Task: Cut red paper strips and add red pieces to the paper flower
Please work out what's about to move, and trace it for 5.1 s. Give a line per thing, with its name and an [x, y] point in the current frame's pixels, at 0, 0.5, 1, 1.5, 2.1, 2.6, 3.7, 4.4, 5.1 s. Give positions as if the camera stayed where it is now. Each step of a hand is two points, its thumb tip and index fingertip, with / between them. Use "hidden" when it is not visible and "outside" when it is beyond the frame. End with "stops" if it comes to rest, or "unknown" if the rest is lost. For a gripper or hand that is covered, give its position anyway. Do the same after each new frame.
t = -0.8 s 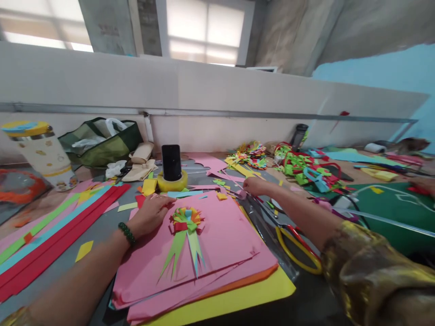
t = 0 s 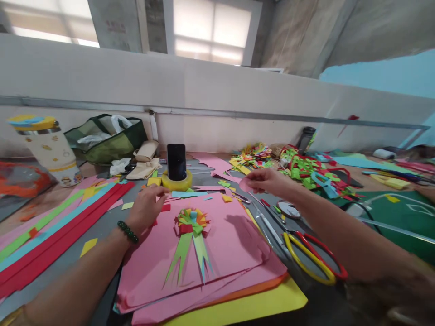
small pink paper piece: [245, 185] [200, 240] [201, 220] [197, 205] [202, 215] [203, 218] [201, 213] [184, 208] [205, 217]
left hand: [167, 193]/[170, 194] [188, 203]/[186, 216] [202, 226]/[204, 232] [193, 207]/[195, 211] [202, 217]/[204, 229] [208, 224]/[212, 229] [204, 218]/[207, 223] [188, 202]/[187, 210] [203, 219]/[197, 229]
right hand: [245, 184]/[244, 186] [205, 232]/[197, 230] [201, 226]/[198, 209] [215, 217]/[209, 207] [208, 222]/[206, 223] [206, 219]/[207, 224] [203, 216]/[205, 215] [213, 208]/[214, 206] [205, 221]/[205, 211]

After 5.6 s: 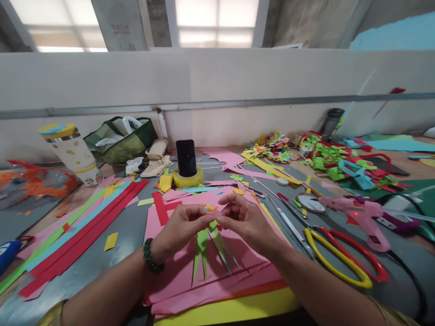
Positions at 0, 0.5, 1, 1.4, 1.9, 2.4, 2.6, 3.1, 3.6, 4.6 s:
small pink paper piece: [214, 214] [212, 225] [209, 225] [213, 221] [212, 221] [213, 218] [210, 223] [212, 223] stops
left hand: [218, 216]/[212, 223] [213, 225]/[209, 230] [216, 226]/[213, 230] [217, 224]/[219, 229] [213, 221]/[215, 230] [215, 217]/[215, 228] [215, 216]/[214, 227] [217, 223]/[216, 230] [219, 223]/[220, 229] [218, 221]/[223, 228]
right hand: [216, 217]/[220, 204] [216, 230]/[212, 227] [214, 228]/[211, 230] [216, 218]/[219, 224] [214, 221]/[219, 225] [217, 218]/[219, 222] [219, 224]/[214, 227] [217, 227]/[211, 230] [214, 220]/[215, 226] [215, 218]/[216, 224]

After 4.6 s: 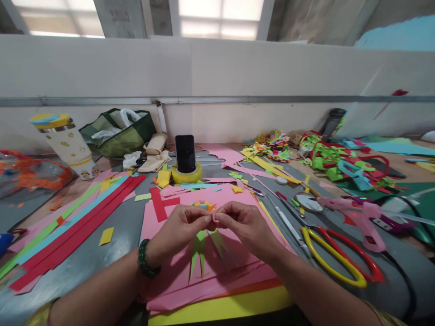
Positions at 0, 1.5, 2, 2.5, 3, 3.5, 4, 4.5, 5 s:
small pink paper piece: [213, 217] [215, 221] [214, 221] [214, 219] [213, 219] [215, 224] [224, 231] [211, 215] [213, 213]
scissors with yellow and red handles: [305, 225] [305, 225] [305, 225] [305, 225] [305, 225] [305, 225] [305, 225] [304, 221] [323, 237]
left hand: [217, 218]/[222, 225] [219, 223]/[219, 233] [214, 224]/[217, 228] [218, 218]/[213, 226] [216, 218]/[212, 227] [219, 219]/[216, 227] [226, 232]/[219, 241] [218, 215]/[211, 222] [217, 213]/[215, 221]
right hand: [214, 216]/[215, 221] [214, 218]/[216, 224] [213, 219]/[215, 223] [214, 218]/[216, 222] [215, 219]/[216, 222] [219, 218]/[219, 225] [258, 233]/[255, 228] [322, 237]/[319, 223] [326, 282]/[311, 225]

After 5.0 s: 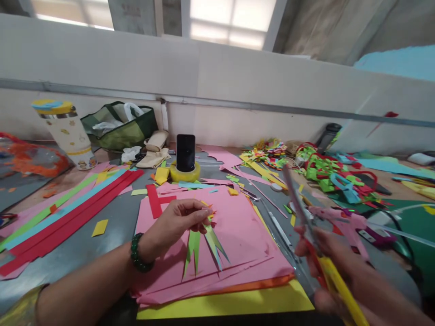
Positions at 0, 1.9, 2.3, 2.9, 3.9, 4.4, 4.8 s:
small pink paper piece: [210, 212] [209, 215] [210, 215] [209, 213] [206, 215] [206, 216] [211, 222]
scissors with yellow and red handles: [312, 243] [266, 259] [256, 251] [245, 247] [246, 250] [251, 252] [263, 241]
left hand: [214, 211]/[211, 219] [211, 211]/[208, 217] [211, 212]/[203, 210] [210, 210]/[205, 211] [213, 217]/[213, 219] [215, 221]/[215, 222] [216, 216]/[209, 220]
right hand: [311, 285]/[301, 230] [268, 303]/[255, 251] [249, 292]/[245, 243] [237, 285]/[237, 238] [233, 293]/[239, 244] [244, 289]/[243, 244] [253, 267]/[251, 236]

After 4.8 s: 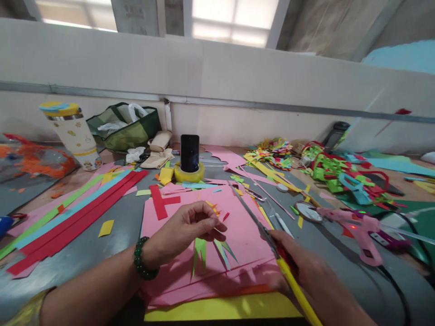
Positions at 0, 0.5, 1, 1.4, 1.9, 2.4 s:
small pink paper piece: [217, 224] [224, 247] [226, 242] [213, 217] [211, 214] [213, 218]
scissors with yellow and red handles: [271, 244] [261, 235] [248, 235] [268, 255] [271, 268] [275, 272]
left hand: [222, 218]/[215, 222] [230, 248]/[221, 249] [229, 238]/[225, 239] [216, 213]/[214, 219] [215, 209]/[210, 214] [215, 213]/[211, 217]
right hand: [261, 271]/[258, 238] [240, 244]/[239, 228] [228, 242]/[227, 226] [265, 289]/[251, 239] [266, 301]/[259, 278] [277, 311]/[262, 273]

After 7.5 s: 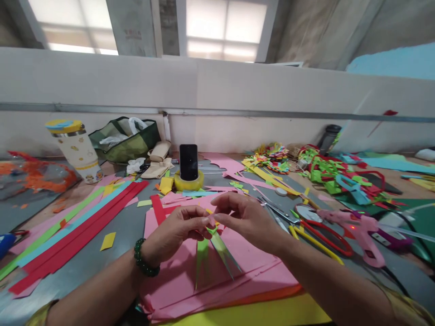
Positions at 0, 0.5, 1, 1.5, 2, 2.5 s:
left hand: [213, 219]/[211, 223] [215, 223]/[218, 217] [216, 221]/[223, 217] [219, 219]/[217, 215] [216, 213]/[214, 212] [217, 220]/[213, 222]

